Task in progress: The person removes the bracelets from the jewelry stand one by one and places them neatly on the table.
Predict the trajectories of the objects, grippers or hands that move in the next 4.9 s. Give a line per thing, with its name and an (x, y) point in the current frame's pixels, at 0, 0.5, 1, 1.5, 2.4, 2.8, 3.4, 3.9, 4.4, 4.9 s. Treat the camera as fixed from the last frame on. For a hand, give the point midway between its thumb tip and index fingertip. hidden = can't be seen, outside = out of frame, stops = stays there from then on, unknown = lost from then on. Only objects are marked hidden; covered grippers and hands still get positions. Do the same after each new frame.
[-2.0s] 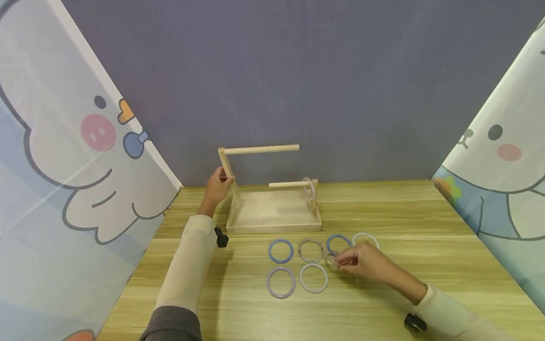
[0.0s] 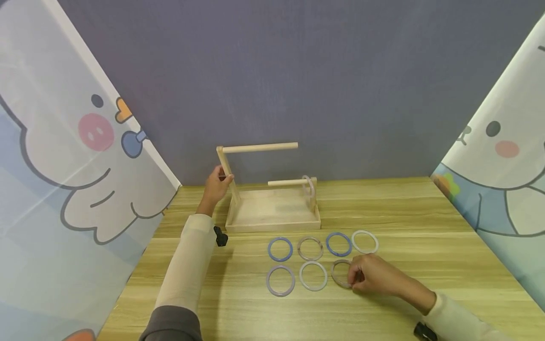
left hand: (227, 172) (226, 172) (227, 171) (228, 174) (231, 185) stops
right hand: (355, 294) (358, 297) (354, 291) (333, 247) (313, 194) (309, 191) (307, 192) (305, 189) (301, 190) (297, 191)

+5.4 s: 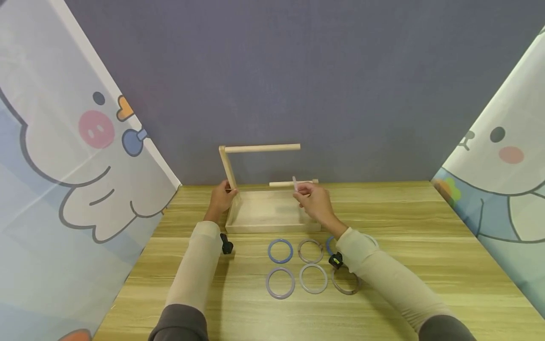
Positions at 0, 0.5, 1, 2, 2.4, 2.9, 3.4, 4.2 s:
pale pink bracelet: (295, 186) (292, 187) (286, 187) (273, 188) (266, 189) (268, 196) (276, 203) (286, 211)
right hand: (294, 192) (289, 193) (284, 193) (270, 194) (264, 196) (264, 204) (272, 211) (282, 222)

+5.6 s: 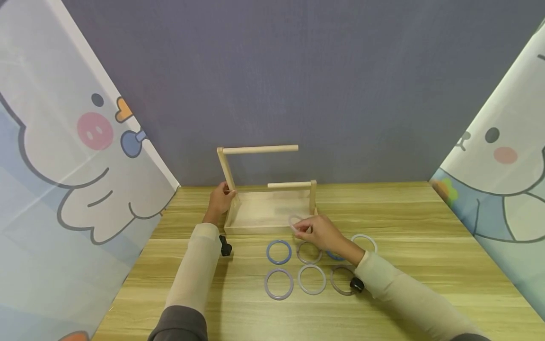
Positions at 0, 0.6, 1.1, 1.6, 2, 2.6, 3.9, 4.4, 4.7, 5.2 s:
gray-brown bracelet: (345, 280) (351, 286) (360, 291) (372, 297) (382, 303) stops
pale pink bracelet: (297, 224) (304, 233) (312, 237) (322, 244) (331, 247) (336, 262) (343, 275) stops
right hand: (294, 236) (303, 243) (312, 249) (324, 255) (332, 257) (339, 275) (346, 297) (350, 301) stops

